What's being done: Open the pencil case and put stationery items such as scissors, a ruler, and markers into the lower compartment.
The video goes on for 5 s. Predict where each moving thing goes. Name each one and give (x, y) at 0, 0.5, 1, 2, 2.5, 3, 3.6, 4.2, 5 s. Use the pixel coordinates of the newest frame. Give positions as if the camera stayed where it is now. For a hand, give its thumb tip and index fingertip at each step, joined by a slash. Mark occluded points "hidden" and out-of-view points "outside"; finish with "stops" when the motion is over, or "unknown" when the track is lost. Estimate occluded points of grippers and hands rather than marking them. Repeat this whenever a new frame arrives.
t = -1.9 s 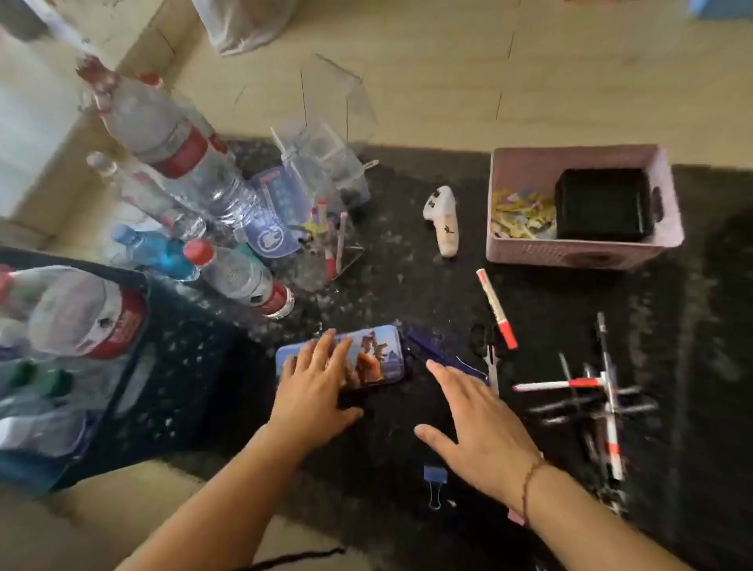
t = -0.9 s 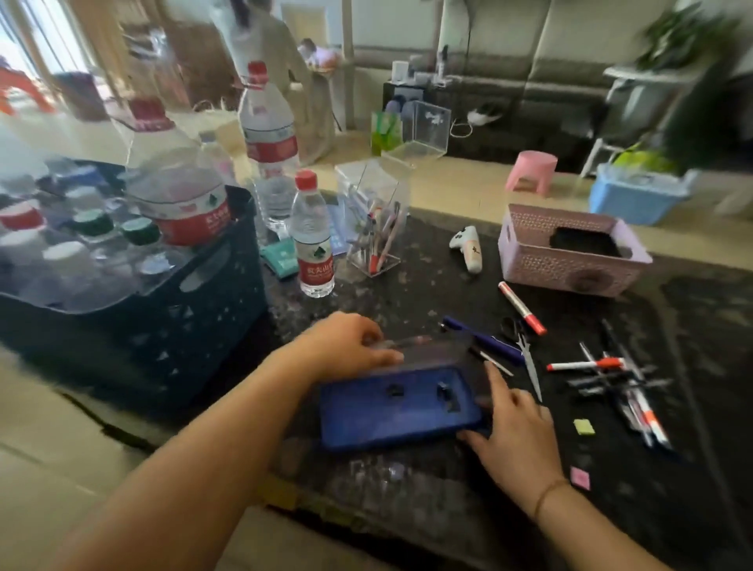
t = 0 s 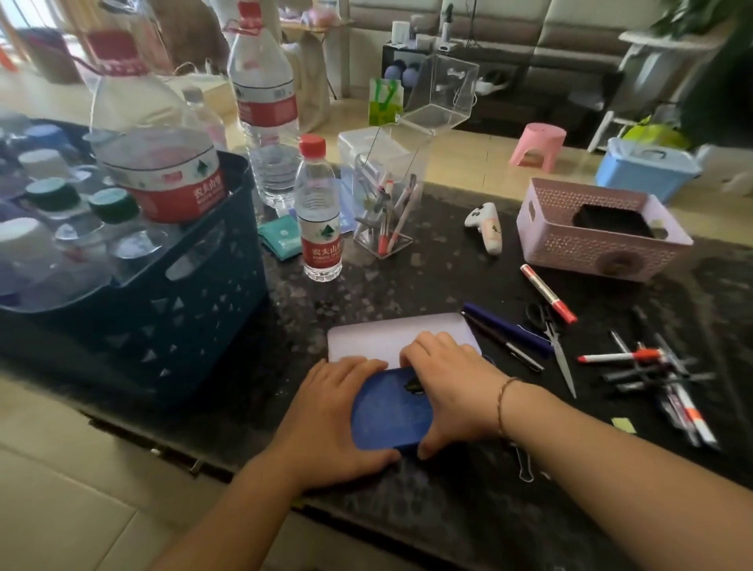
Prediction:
blue printed tin pencil case: (398, 377) (415, 388) (425, 388) (418, 385) (409, 382) (405, 381) (416, 383) stops
blue inner tray: (394, 410) (629, 379) outside outside outside stops
black-handled scissors: (553, 341) (553, 341) (553, 341) (563, 341) (405, 392) (388, 419) (395, 417) (392, 419) (399, 416)
blue fountain pen: (508, 327) (508, 327) (508, 327) (508, 327) (508, 327) (508, 327) (511, 321) (408, 379) (405, 380)
left hand: (402, 456)/(385, 360) (397, 464)/(377, 347) (400, 456)/(389, 356) (398, 444)/(381, 348) (388, 421)/(380, 354) (383, 428)/(383, 404) (361, 422)/(372, 411) (373, 412)/(381, 389) (380, 426)/(387, 402)
right hand: (415, 452)/(399, 367) (604, 437)/(632, 350) outside (565, 349)/(579, 373) (445, 376)/(448, 388) (419, 386)/(423, 382) (536, 341)/(538, 338) (448, 364)/(449, 375) (487, 380)/(483, 376)

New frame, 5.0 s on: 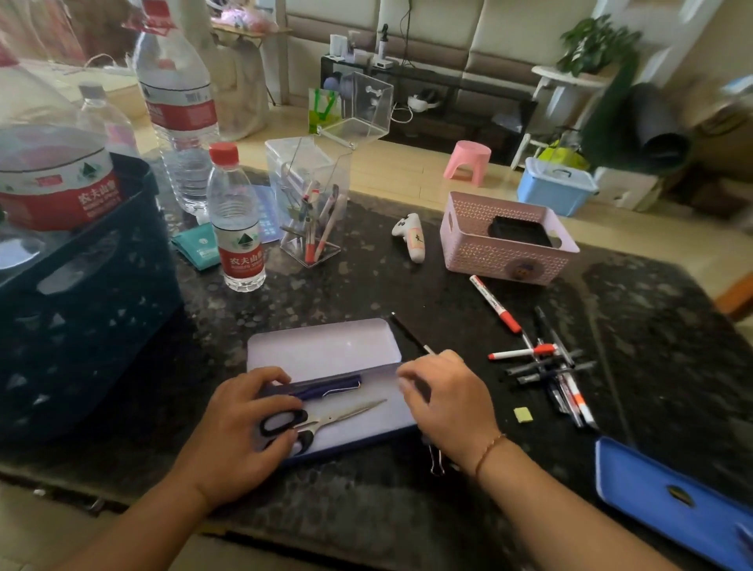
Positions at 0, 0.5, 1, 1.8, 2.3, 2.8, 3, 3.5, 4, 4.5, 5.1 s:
red-capped marker with printed label: (495, 304) (497, 303) (432, 313) (352, 437) stops
slim white marker with red cap: (524, 351) (524, 351) hidden hidden (425, 354) (331, 401) (333, 401) (335, 398) (342, 397) stops
black gel pen: hidden hidden hidden hidden hidden hidden hidden (553, 369) (553, 369) (547, 371) (527, 374)
right hand: (402, 380)/(399, 377) (511, 325)/(520, 320) (472, 341)/(463, 329) (492, 346)/(481, 331) (444, 355)/(436, 356) (361, 393)/(350, 390) (373, 387)/(363, 384) (368, 389)/(362, 389) (403, 391)/(399, 391) (571, 391)/(559, 375) (546, 393)/(537, 379)

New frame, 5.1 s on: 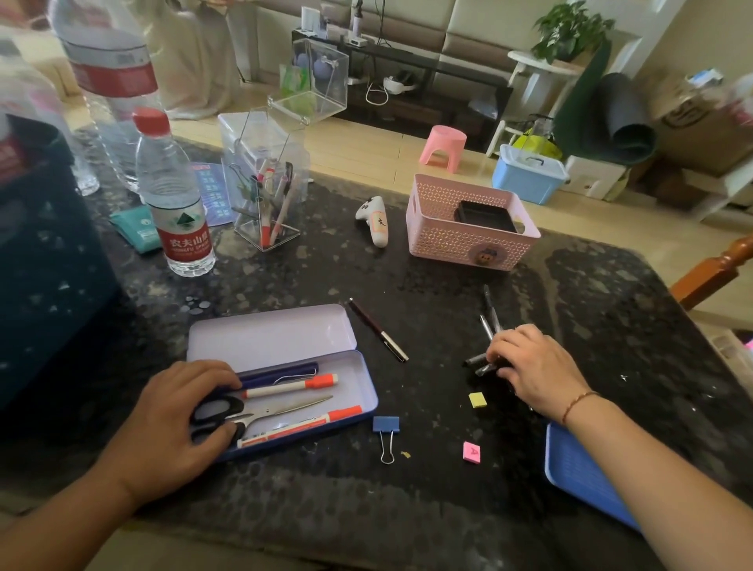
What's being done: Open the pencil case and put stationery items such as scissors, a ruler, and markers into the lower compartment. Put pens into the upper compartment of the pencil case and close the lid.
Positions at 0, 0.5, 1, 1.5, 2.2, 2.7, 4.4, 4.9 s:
blue printed tin pencil case: (280, 379) (281, 378) (281, 377) (278, 378) (279, 378) (277, 380) (284, 398) (281, 390)
blue inner tray: (586, 473) (586, 473) (586, 473) (586, 473) (586, 473) (586, 473) (402, 384) (262, 423)
dark pen with silver cap: (379, 330) (379, 330) (374, 329) (297, 406) (276, 428) (276, 428) (276, 428) hidden
blue binder clip: (386, 432) (386, 432) (386, 432) (386, 432) (380, 432) (366, 370) hidden hidden
black gel pen: (482, 359) (430, 332) hidden hidden (424, 370) stops
left hand: (236, 428)/(244, 393) (235, 428)/(243, 392) (234, 428)/(242, 390) (230, 427)/(241, 391) (234, 427)/(242, 391) (235, 424)/(249, 394) (241, 443)/(238, 349) (247, 462)/(250, 371)
right hand: (501, 377)/(492, 364) (431, 348)/(425, 328) (382, 347)/(393, 339) (346, 381)/(343, 377) (383, 456)/(392, 439) (360, 378)/(372, 379) (417, 447)/(424, 327) (290, 463)/(293, 362)

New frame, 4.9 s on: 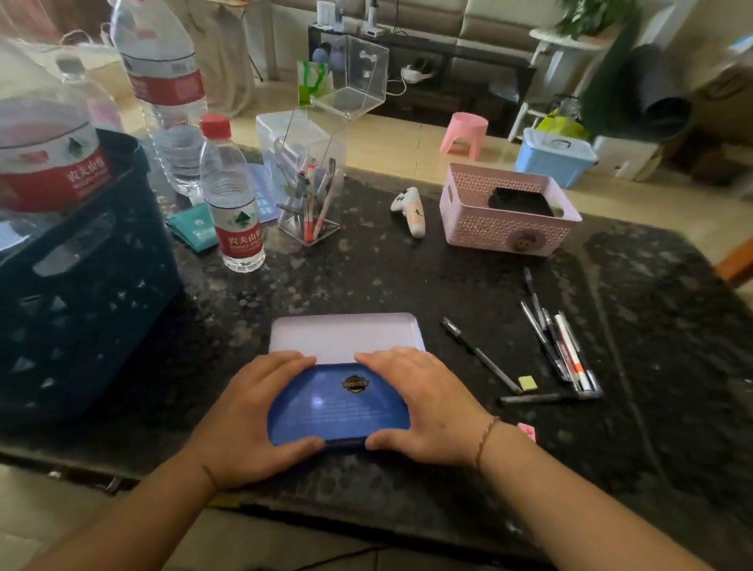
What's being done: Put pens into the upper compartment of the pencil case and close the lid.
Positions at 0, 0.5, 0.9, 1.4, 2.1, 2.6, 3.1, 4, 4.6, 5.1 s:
blue inner tray: (341, 403) (352, 408) (358, 407) (361, 413) stops
black gel pen: (549, 398) (549, 398) (553, 403) (463, 377) (343, 380) (350, 380) stops
black gel pen: (481, 356) (481, 356) (481, 356) (481, 356) (481, 356) (457, 323) (317, 392) (339, 389) stops
black gel pen: (542, 339) (542, 339) (542, 339) (542, 339) (542, 339) (542, 339) (542, 339) (534, 331) (334, 401) (349, 398)
black gel pen: (559, 348) (559, 348) (559, 348) (559, 348) (559, 348) (559, 348) (559, 348) (559, 348) (559, 348) (558, 331)
left hand: (323, 440)/(315, 358) (331, 448)/(324, 370) (326, 429)/(317, 348) (319, 420)/(310, 347) (314, 414)/(317, 380) (315, 410)/(320, 378) (299, 409)/(304, 371) (307, 415)/(311, 385) (301, 410)/(306, 380) (303, 411)/(297, 400)
right hand: (361, 442)/(356, 349) (380, 420)/(371, 356) (585, 427)/(586, 407) (489, 391)/(491, 379) (389, 367)/(386, 362) (471, 339)/(470, 334) (336, 392)/(339, 384) (545, 351)/(553, 356) (363, 401)/(364, 390) (562, 346)/(573, 355)

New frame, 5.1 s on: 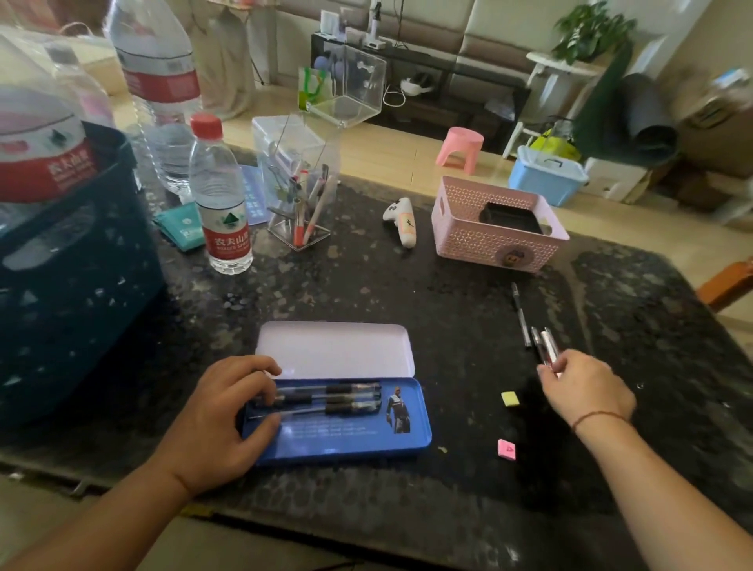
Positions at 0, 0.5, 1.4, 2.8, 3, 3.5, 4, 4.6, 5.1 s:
black gel pen: (540, 347) (538, 355) (320, 416) stops
black gel pen: (553, 344) (553, 344) (553, 344) (553, 344) (574, 367) (360, 411) (327, 432) stops
white pen with orange band: (548, 346) (548, 346) (548, 346) (548, 346) (548, 346) (548, 346) (548, 346) (508, 342) (314, 440)
left hand: (280, 419)/(275, 408) (273, 420)/(276, 399) (282, 417)/(279, 393) (283, 419)/(274, 411) (289, 426)/(277, 407) (276, 408)/(278, 402) (291, 433)/(285, 397) (273, 407)/(283, 390) (280, 415)/(281, 389)
right hand: (544, 363)/(555, 372) (535, 358)/(540, 374) (436, 362)/(450, 364) (549, 367)/(560, 365) (568, 388)/(578, 402) (410, 414)/(412, 409) (446, 370)/(454, 365) (546, 372)/(536, 360) (365, 438)/(349, 428)

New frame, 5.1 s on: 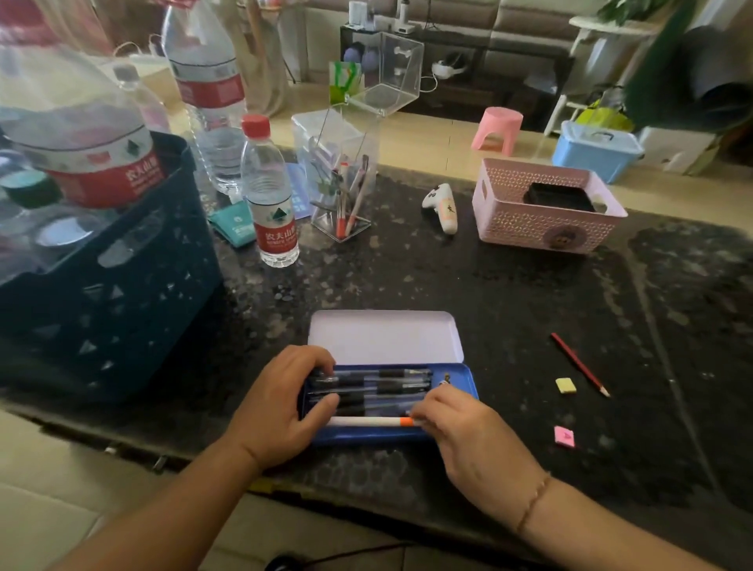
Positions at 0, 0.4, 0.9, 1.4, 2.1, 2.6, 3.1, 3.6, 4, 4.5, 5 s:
blue printed tin pencil case: (388, 373) (389, 373) (392, 374) (388, 373) (394, 375) (393, 374) (394, 374) (393, 375) (391, 373) (394, 371) (402, 406)
red pencil: (580, 364) (552, 349) (522, 332) (366, 422) (384, 424) (384, 424) (384, 424) (384, 424) (384, 424) (384, 424) hidden
yellow eraser: (566, 385) (566, 385) (566, 385) (566, 385) (499, 378) (454, 385) (452, 382) (452, 382) (452, 382) (452, 382) hidden
pink eraser: (564, 436) (564, 436) (564, 436) (564, 436) (564, 436) (551, 428) (539, 421) (526, 414) (451, 406) (454, 406) hidden
left hand: (336, 398)/(336, 374) (359, 434)/(352, 375) (364, 440)/(356, 371) (363, 442)/(354, 369) (363, 445)/(356, 369) (363, 445)/(355, 369) (363, 445)/(356, 369) (364, 444)/(357, 369) (358, 415)/(352, 362) (299, 335)/(304, 308) (296, 420)/(309, 367)
right hand: (418, 422)/(402, 412) (512, 364)/(511, 348) (543, 354)/(543, 353) (400, 427)/(402, 417) (506, 384)/(488, 373) (459, 387)/(451, 366) (491, 387)/(484, 361) (521, 424)/(514, 405) (443, 413)/(445, 404) (488, 319)/(481, 316) (497, 393)/(491, 371)

